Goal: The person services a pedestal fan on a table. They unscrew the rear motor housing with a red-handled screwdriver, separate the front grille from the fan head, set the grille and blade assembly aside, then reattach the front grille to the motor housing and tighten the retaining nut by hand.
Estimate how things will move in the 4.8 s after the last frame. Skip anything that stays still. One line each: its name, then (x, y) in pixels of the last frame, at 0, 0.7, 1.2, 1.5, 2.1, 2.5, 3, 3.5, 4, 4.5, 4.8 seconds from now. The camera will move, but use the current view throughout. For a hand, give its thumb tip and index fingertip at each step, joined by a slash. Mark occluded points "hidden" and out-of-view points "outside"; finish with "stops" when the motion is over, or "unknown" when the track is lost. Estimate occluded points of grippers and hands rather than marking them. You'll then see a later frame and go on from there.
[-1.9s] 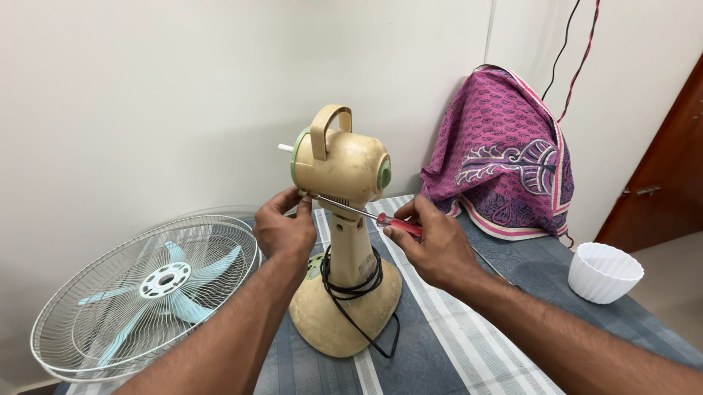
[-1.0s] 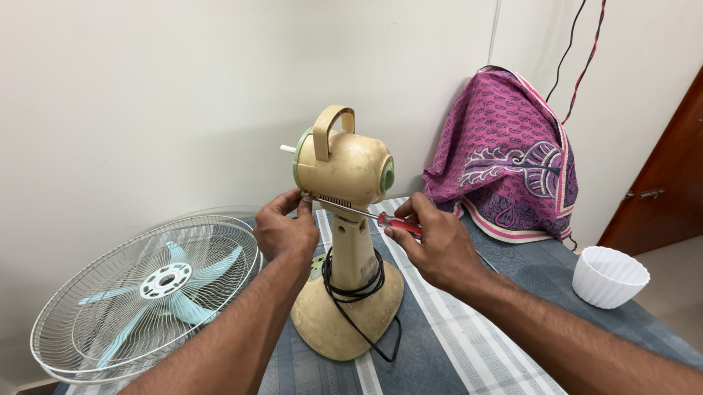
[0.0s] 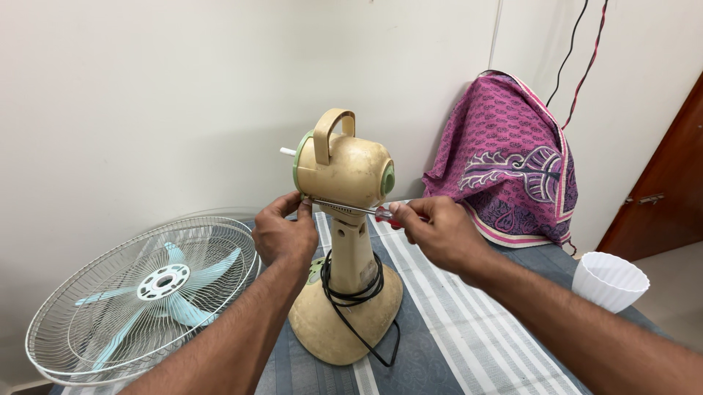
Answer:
left hand: (307, 201)/(300, 196) (314, 196)/(300, 193) (314, 203)/(301, 195) (328, 206)/(301, 196) stops
right hand: (396, 208)/(399, 231) (394, 235)/(403, 223) (396, 219)/(406, 232) (399, 204)/(399, 235) (396, 229)/(408, 212) (392, 224)/(405, 217) (402, 201)/(395, 242) (397, 234)/(405, 210) (394, 215)/(404, 223) (400, 205)/(397, 232) (397, 234)/(408, 200)

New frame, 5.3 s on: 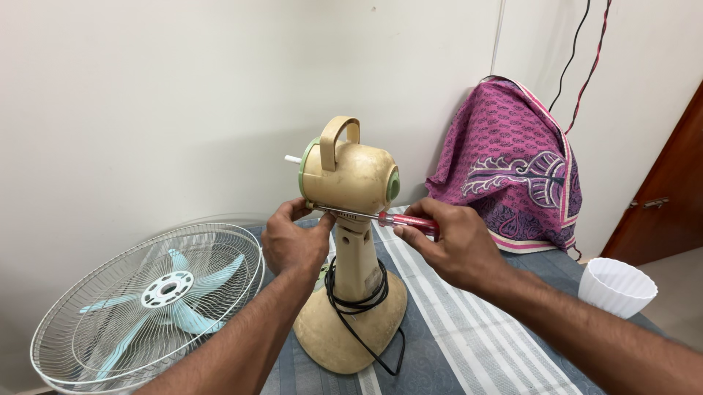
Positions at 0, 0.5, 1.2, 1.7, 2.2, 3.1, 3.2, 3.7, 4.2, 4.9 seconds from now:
left hand: (337, 214)/(308, 205) (338, 213)/(308, 204) (337, 214)/(307, 206) (335, 215)/(306, 205) (336, 216)/(309, 203) (334, 215)/(309, 203) (335, 215)/(308, 201) (335, 215)/(307, 202) (335, 213)/(309, 202) (314, 210)/(305, 198)
right hand: (400, 230)/(413, 222) (410, 209)/(402, 242) (405, 245)/(410, 224) (399, 211)/(395, 241) (398, 235)/(411, 210) (412, 210)/(409, 234) (414, 204)/(411, 231) (401, 239)/(412, 221) (402, 203)/(400, 238) (390, 237)/(402, 227)

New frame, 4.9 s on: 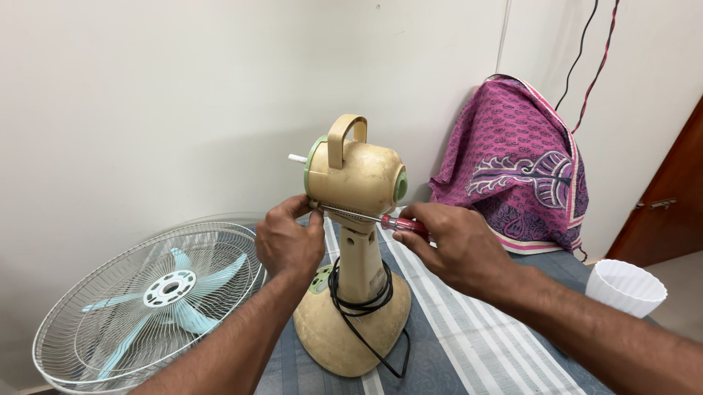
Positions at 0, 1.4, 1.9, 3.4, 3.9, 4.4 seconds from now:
red-handled screwdriver: (386, 222) (385, 218) (393, 223) (511, 250) (523, 253) (530, 267)
left hand: (318, 208)/(309, 196) (325, 214)/(312, 200) (332, 209)/(309, 195) (455, 240)/(454, 251) (492, 248)/(494, 253) (522, 276)/(509, 270)
right hand: (396, 236)/(408, 225) (392, 213)/(394, 243) (400, 218)/(402, 246) (495, 248)/(492, 274) (524, 257)/(518, 277) (531, 280)/(521, 292)

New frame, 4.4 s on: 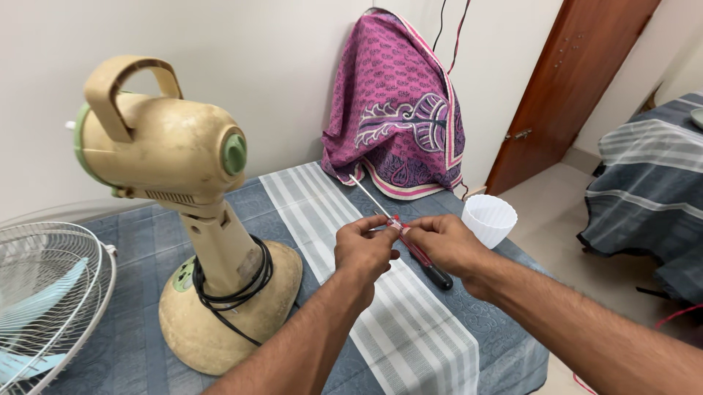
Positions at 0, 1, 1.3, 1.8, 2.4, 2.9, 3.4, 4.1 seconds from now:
red-handled screwdriver: (395, 224) (402, 254) (401, 256) (404, 261) (396, 254) stops
left hand: (397, 228)/(388, 223) (400, 267)/(392, 255) (401, 270)/(393, 259) (404, 269)/(399, 264) (401, 262)/(397, 260) (368, 251)/(366, 244) (304, 263)/(302, 252) (236, 274)/(218, 256)
right hand: (406, 231)/(399, 244) (407, 267)/(408, 261) (409, 273)/(408, 260) (413, 274)/(409, 261) (408, 267)/(407, 256) (378, 236)/(377, 233) (318, 242)/(320, 236) (259, 250)/(283, 224)

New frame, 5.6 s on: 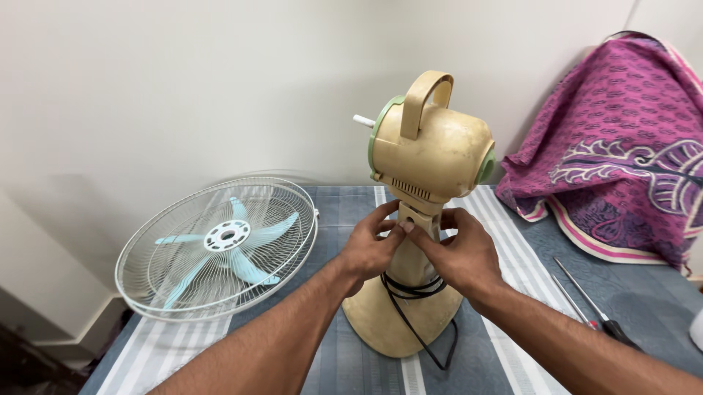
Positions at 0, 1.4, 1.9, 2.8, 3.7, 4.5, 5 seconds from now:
beige fan body with motor and base: (417, 225) (420, 227) (421, 207) (396, 196) (393, 205) (393, 214) (394, 215)
left hand: (408, 226)/(400, 202) (417, 222)/(426, 206) (419, 203)/(417, 182) (415, 189)/(381, 181) (411, 195)/(374, 194) (415, 204)/(374, 200) (385, 216)/(374, 200)
right hand: (406, 227)/(437, 222) (406, 233)/(449, 221) (416, 214)/(432, 189) (393, 213)/(390, 178) (397, 221)/(382, 193) (397, 230)/(385, 200) (390, 221)/(400, 192)

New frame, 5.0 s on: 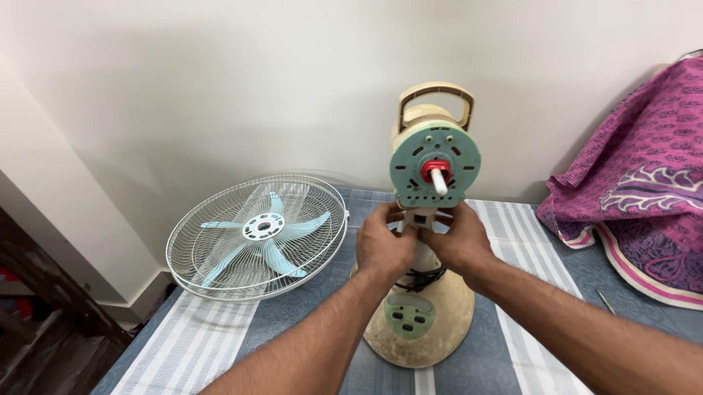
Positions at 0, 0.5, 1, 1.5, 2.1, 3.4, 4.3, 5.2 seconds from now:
left hand: (412, 225)/(403, 209) (373, 234)/(374, 217) (308, 226)/(310, 216) (296, 203)/(299, 198) (295, 206)/(298, 205) (263, 237)/(260, 225) (263, 245)/(262, 228) (268, 245)/(261, 227)
right hand: (416, 231)/(430, 203) (409, 236)/(443, 222) (343, 218)/(364, 211) (319, 197)/(332, 195) (318, 199)/(327, 198) (271, 229)/(279, 227) (273, 241)/(281, 240) (269, 244)/(277, 245)

